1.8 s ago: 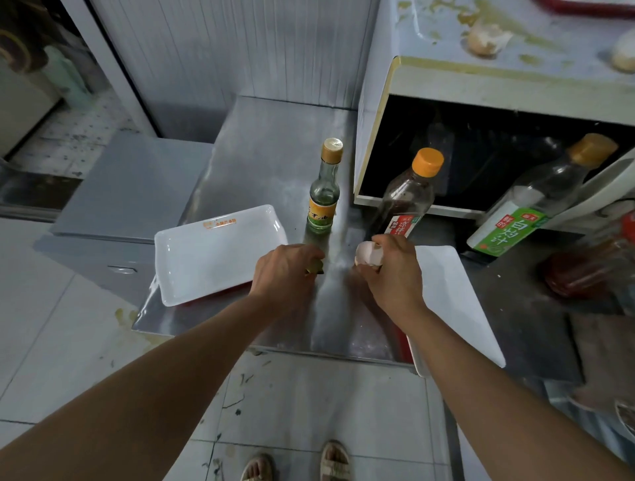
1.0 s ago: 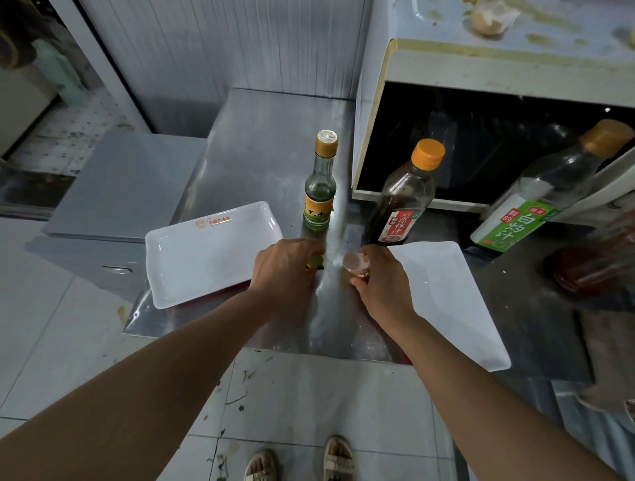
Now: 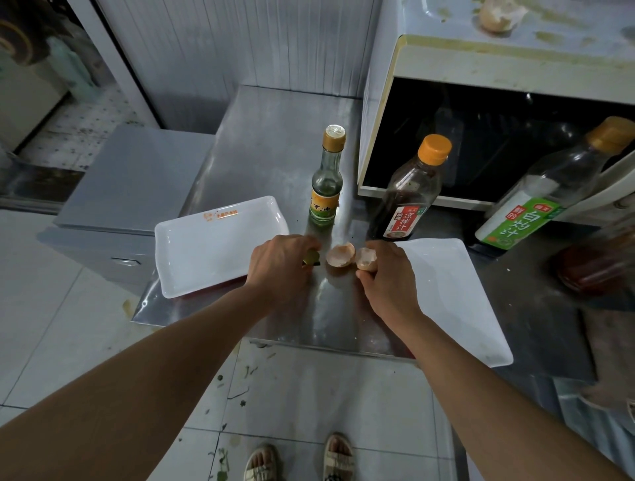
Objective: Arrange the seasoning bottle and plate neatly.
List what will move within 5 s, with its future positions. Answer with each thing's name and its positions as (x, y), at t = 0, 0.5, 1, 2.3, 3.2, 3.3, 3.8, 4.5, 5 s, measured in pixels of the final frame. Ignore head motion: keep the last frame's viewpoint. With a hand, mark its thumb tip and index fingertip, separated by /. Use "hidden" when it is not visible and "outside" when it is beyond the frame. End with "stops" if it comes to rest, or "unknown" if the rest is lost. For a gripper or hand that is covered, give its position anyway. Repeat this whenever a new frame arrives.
green cucumber end: (311, 257) (303, 255) (300, 258) (333, 222) (485, 81) (491, 58) outside outside outside
bunch of eggshells: (366, 259) (350, 245) (339, 261) (388, 236) (611, 91) (623, 76) outside (497, 4) outside
cracked eggshell: (501, 15) (501, 15) (501, 15) (501, 15) (501, 15) (501, 15) (501, 15) (480, 13) hidden
left hand: (308, 257)/(318, 237) (303, 256)/(311, 236) (300, 258)/(309, 238) (327, 225)/(343, 216) (484, 83)/(502, 48) (494, 58)/(509, 23) outside outside outside
right hand: (361, 265)/(368, 240) (344, 255)/(347, 229) (327, 272)/(336, 234) (374, 249)/(379, 214) (581, 104)/(611, 38) (589, 93)/(624, 25) (553, 4)/outside (477, 17)/outside (526, 2)/outside

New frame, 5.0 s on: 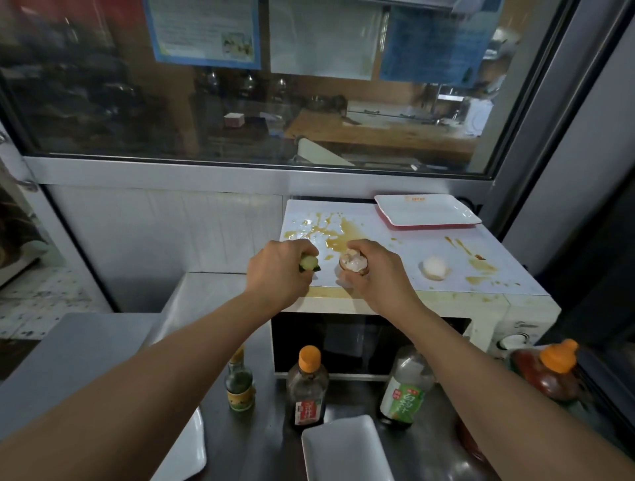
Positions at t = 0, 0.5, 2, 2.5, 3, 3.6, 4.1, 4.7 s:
green cucumber end: (310, 263) (361, 264) (387, 260) (392, 262) (397, 261) (422, 267) (464, 320) outside
bunch of eggshells: (353, 261) (425, 257) (436, 264) (439, 265) (445, 260) (476, 265) (549, 352) hidden
left hand: (311, 265)/(315, 248) (361, 268)/(366, 250) (382, 261)/(391, 248) (389, 265)/(396, 250) (395, 262)/(401, 248) (422, 268)/(427, 252) (462, 327)/(480, 309) outside
right hand: (343, 269)/(346, 242) (412, 263)/(421, 239) (431, 274)/(431, 246) (434, 274)/(435, 248) (437, 271)/(438, 244) (471, 275)/(469, 245) (537, 365)/(547, 321) unknown

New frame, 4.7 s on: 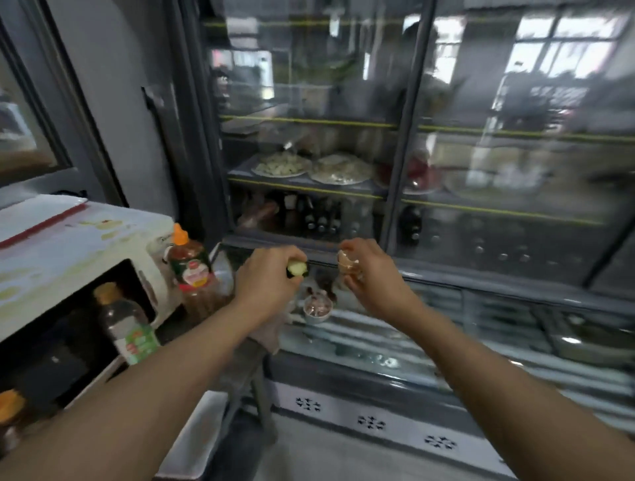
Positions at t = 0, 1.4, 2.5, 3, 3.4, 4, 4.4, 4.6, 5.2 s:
green cucumber end: (297, 269) outside outside outside outside outside outside outside outside
bunch of eggshells: (348, 263) outside hidden hidden outside outside outside outside outside
left hand: (300, 276)/(306, 257) outside outside outside outside outside outside outside outside
right hand: (345, 271)/(340, 244) outside unknown

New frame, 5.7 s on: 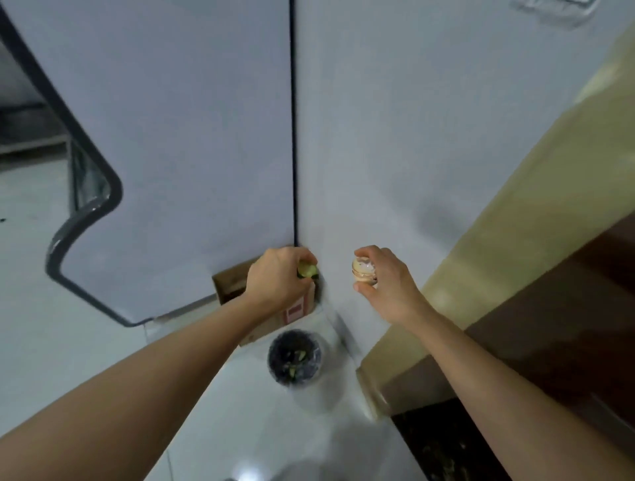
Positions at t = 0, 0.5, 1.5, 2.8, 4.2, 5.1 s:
green cucumber end: (308, 270) (274, 307) (283, 359) (284, 353) hidden hidden
bunch of eggshells: (364, 270) (317, 297) (299, 352) (291, 348) hidden hidden
left hand: (311, 275)/(315, 259) (278, 310)/(279, 298) (283, 360)/(283, 353) (264, 349)/(259, 333) outside outside
right hand: (357, 281)/(356, 254) (314, 310)/(309, 288) (298, 359)/(295, 345) (292, 349)/(285, 327) outside outside

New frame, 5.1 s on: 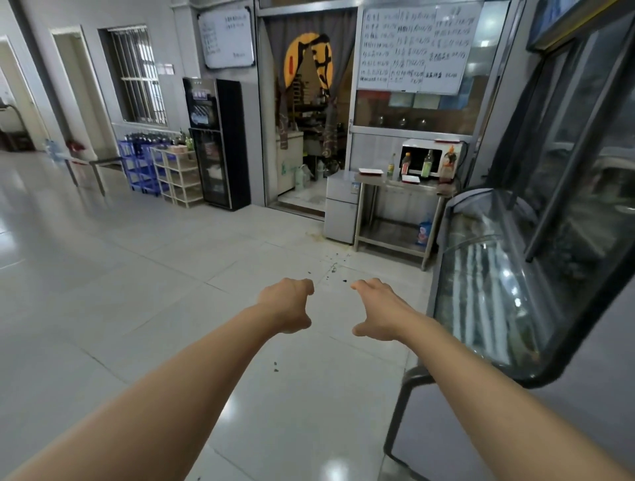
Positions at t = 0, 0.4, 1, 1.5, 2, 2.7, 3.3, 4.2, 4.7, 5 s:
left hand: (304, 316)/(310, 286) (294, 251)/(298, 232) (293, 204)/(300, 192) (326, 187)/(331, 179) (342, 173)/(346, 166) (355, 158)/(359, 154) (373, 152)/(375, 148) (387, 152)/(389, 149) (391, 156)/(391, 153) (391, 160)/(390, 156)
right hand: (353, 326)/(352, 280) (331, 259)/(332, 229) (317, 211)/(327, 192) (344, 191)/(353, 177) (360, 177)/(365, 165) (370, 160)/(377, 152) (387, 153)/(391, 148) (399, 153)/(407, 150) (404, 157)/(411, 152) (402, 161)/(412, 156)

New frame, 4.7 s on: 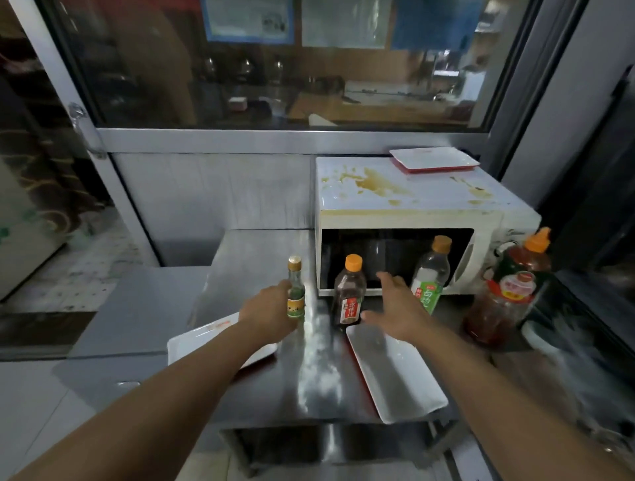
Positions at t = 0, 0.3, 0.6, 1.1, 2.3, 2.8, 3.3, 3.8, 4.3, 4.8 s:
small green glass bottle: (295, 292) (295, 292) (295, 292) (300, 293) (225, 245) (234, 227) (251, 220) (256, 219) (260, 218) (268, 221)
dark sauce bottle with orange cap and red label: (349, 293) (349, 293) (348, 291) (348, 290) (269, 243) (276, 217) (288, 212) (294, 209) (301, 215) (307, 212)
left hand: (297, 316)/(291, 289) (295, 307)/(283, 276) (300, 302)/(292, 280) (302, 299)/(295, 288) (222, 248)/(213, 233) (237, 229)/(227, 218) (255, 220)/(247, 207) (257, 219)/(251, 210) (261, 219)/(256, 209) (269, 222)/(263, 213)
right hand: (360, 313)/(376, 272) (344, 303)/(367, 265) (336, 303)/(364, 270) (332, 294)/(358, 279) (252, 243)/(282, 224) (263, 215)/(287, 201) (277, 211)/(296, 200) (285, 209)/(302, 201) (283, 231)/(306, 229) (291, 227)/(310, 227)

